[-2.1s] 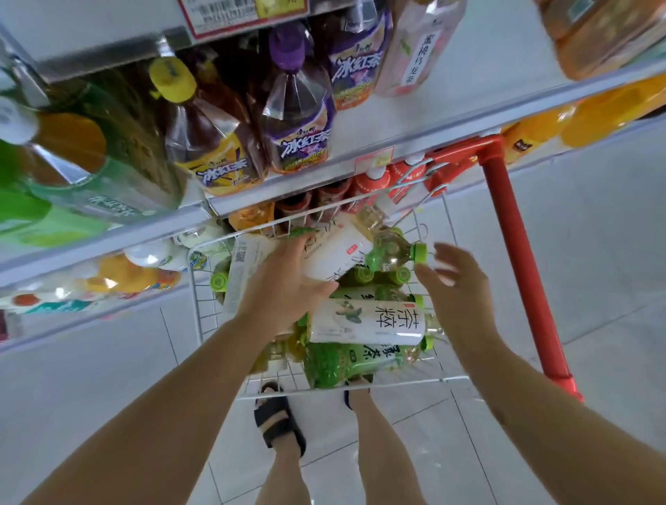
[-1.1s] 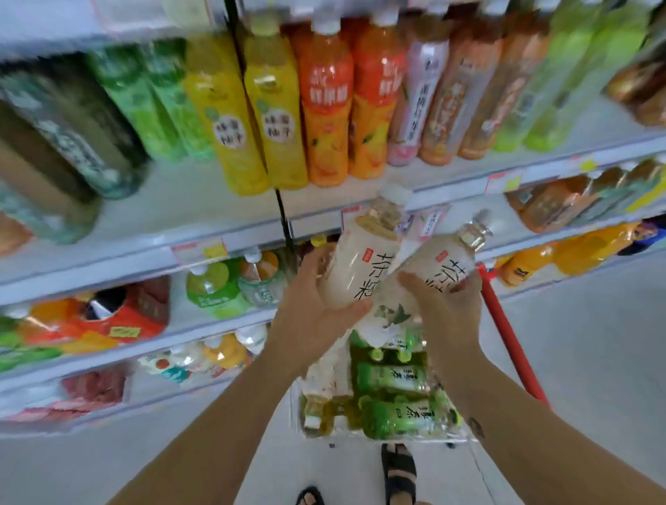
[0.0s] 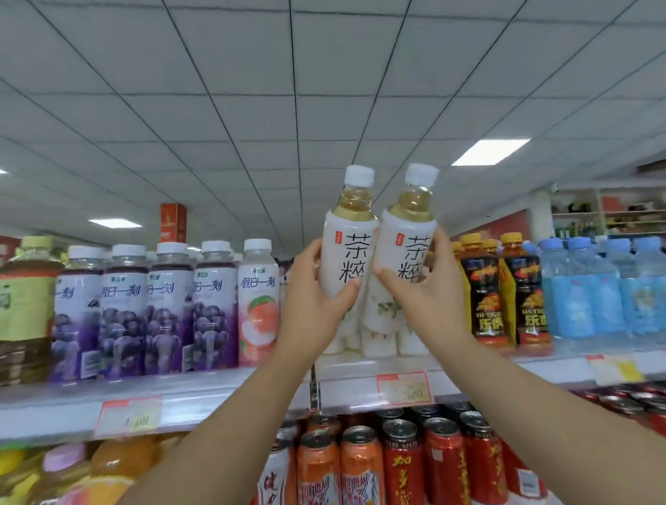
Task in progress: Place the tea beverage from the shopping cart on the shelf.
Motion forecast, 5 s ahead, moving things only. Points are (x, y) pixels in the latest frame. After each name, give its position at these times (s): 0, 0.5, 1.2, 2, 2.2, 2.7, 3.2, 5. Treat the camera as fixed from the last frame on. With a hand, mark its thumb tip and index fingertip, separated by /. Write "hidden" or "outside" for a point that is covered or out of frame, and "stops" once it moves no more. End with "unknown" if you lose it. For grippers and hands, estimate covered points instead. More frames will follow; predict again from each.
white-label tea bottle: (346, 260) (337, 296) (330, 294) hidden hidden hidden hidden hidden
white-label tea bottle: (401, 255) (385, 289) (382, 292) hidden hidden hidden hidden hidden
left hand: (361, 278)/(342, 237) (348, 300)/(328, 276) (353, 319)/(355, 287) outside outside outside outside outside
right hand: (377, 268)/(409, 224) (362, 297)/(383, 257) (384, 336)/(391, 291) outside outside outside outside outside

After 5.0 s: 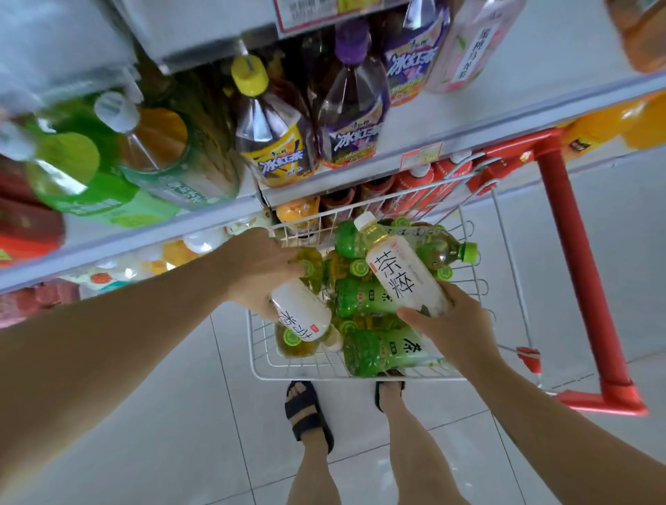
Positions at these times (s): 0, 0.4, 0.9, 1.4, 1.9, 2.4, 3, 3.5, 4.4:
white-label tea bottle: (302, 310) (249, 285) hidden hidden hidden hidden hidden hidden hidden
left hand: (280, 313)/(291, 274) (201, 357)/(189, 193) unknown
right hand: (400, 309)/(419, 284) (439, 281)/(478, 230) unknown

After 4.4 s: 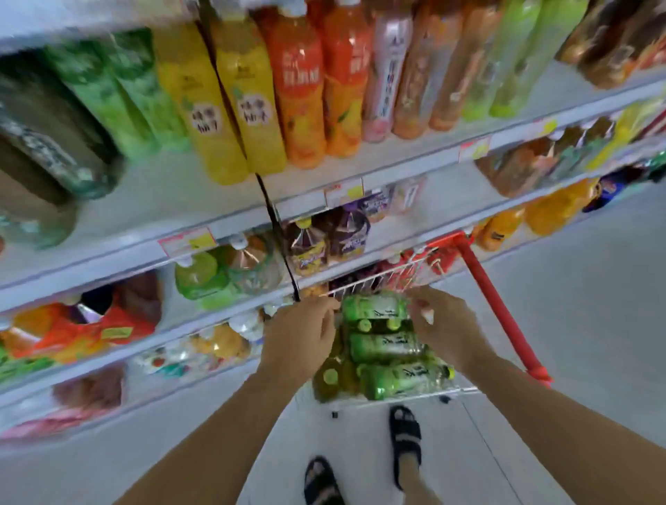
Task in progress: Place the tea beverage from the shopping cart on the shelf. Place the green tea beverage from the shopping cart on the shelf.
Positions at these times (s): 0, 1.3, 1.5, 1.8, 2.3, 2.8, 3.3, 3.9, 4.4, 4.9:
wire shopping cart with red handle: (390, 344) (527, 368) (561, 378) (620, 386) outside outside outside outside outside outside
green tea bottle: (379, 307) (379, 307) (379, 307) (379, 307) (379, 307) (379, 307) (379, 307) (657, 251) (646, 232) (571, 214)
left hand: (330, 311)/(339, 305) (495, 424)/(481, 383) (515, 413)/(514, 372) (557, 425)/(565, 406) (617, 456)/(597, 403) (551, 315)/(558, 302) (551, 243)/(552, 228) (558, 217)/(546, 201) (581, 214)/(567, 198) (642, 200)/(612, 182)
right hand: (412, 306)/(402, 294) (657, 463)/(634, 417) outside outside outside (635, 380)/(623, 365) (597, 294)/(588, 288) (637, 272)/(629, 247) (645, 242)/(647, 218) (645, 186)/(633, 181)

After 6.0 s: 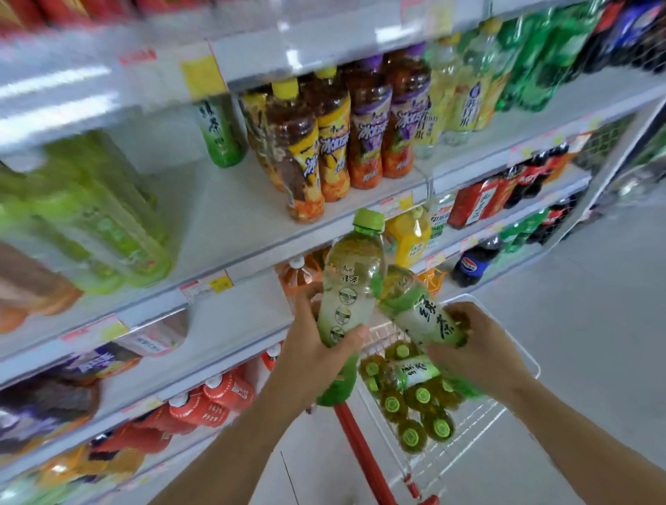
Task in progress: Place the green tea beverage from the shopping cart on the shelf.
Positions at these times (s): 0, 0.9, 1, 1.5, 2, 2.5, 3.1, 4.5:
green tea bottle: (349, 304) (232, 197) (234, 196) (195, 179) (188, 175) (166, 150) hidden (146, 156)
green tea bottle: (425, 321) (301, 204) (299, 201) (278, 181) (259, 163) (237, 146) hidden (210, 143)
green tea bottle: (411, 372) (411, 372) (411, 372) (411, 372) (411, 372) (411, 372) (411, 372) (248, 273)
left hand: (368, 328)/(340, 289) (222, 210)/(167, 171) (221, 210)/(169, 176) (210, 187)/(147, 174) (227, 229)/(212, 203) (215, 191)/(187, 168) (345, 358)/(353, 345) (285, 276)/(221, 250)
right hand: (426, 346)/(436, 312) (226, 202)/(244, 165) (225, 197)/(241, 161) (225, 197)/(249, 161) (235, 226)/(224, 209) (245, 209)/(236, 185) (419, 382)/(415, 357) (276, 307)/(277, 254)

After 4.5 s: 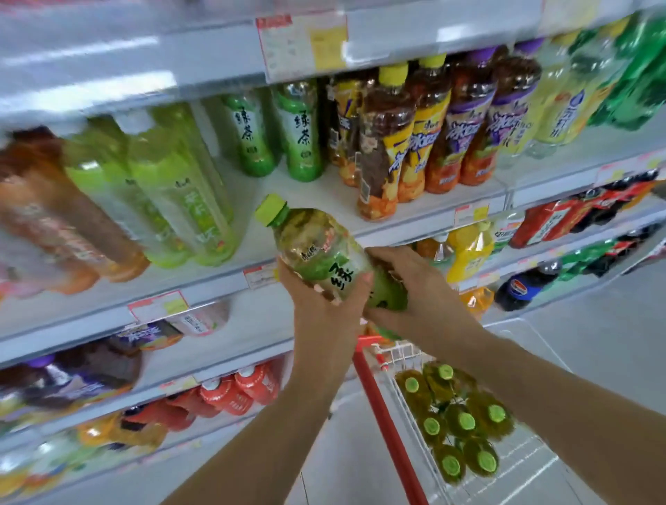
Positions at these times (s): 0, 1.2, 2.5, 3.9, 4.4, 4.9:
green tea bottle: (335, 266) (262, 143) hidden hidden (266, 145) (266, 145)
green tea bottle: (463, 421) (463, 421) (463, 421) (427, 345) (404, 270) (280, 192)
green tea bottle: (481, 456) (481, 456) (481, 456) (461, 423) (487, 337) (328, 170)
left hand: (370, 273)/(303, 238) (268, 190)/(229, 156) (400, 365)/(405, 361) (443, 375)/(427, 340) (433, 310)/(398, 255) (289, 216)/(253, 173)
right hand: (355, 305)/(360, 250) (359, 267)/(349, 224) (452, 402)/(456, 376) (459, 426)/(459, 419) (483, 330)/(486, 311) (341, 200)/(335, 180)

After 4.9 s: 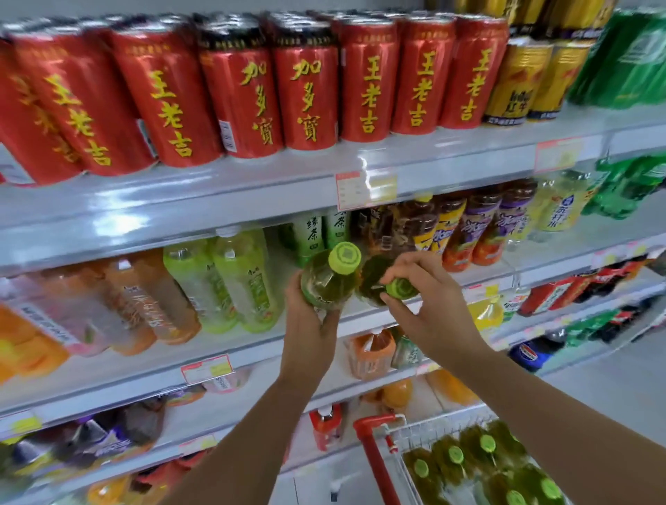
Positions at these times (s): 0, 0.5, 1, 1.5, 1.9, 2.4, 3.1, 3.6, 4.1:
green tea bottle: (329, 279) (318, 257) (312, 264) (308, 253) (297, 245) stops
green tea bottle: (383, 281) (363, 245) (352, 260) (345, 256) (340, 242) stops
green tea bottle: outside outside outside outside outside outside (481, 464) (451, 428) (448, 410)
green tea bottle: outside outside outside outside outside outside outside outside (510, 485)
left hand: (337, 301)/(312, 266) (331, 280)/(302, 254) (325, 288)/(288, 255) (315, 266)/(279, 238) (359, 366)/(362, 340) (398, 459)/(403, 449) (470, 499)/(464, 440) (454, 465)/(432, 418) (470, 457)/(438, 406)
right hand: (385, 295)/(382, 280) (347, 248)/(364, 222) (337, 236)/(362, 205) (342, 267)/(358, 243) (407, 366)/(400, 343) outside/(441, 498) (494, 452)/(490, 432) outside (505, 479)/(507, 476)

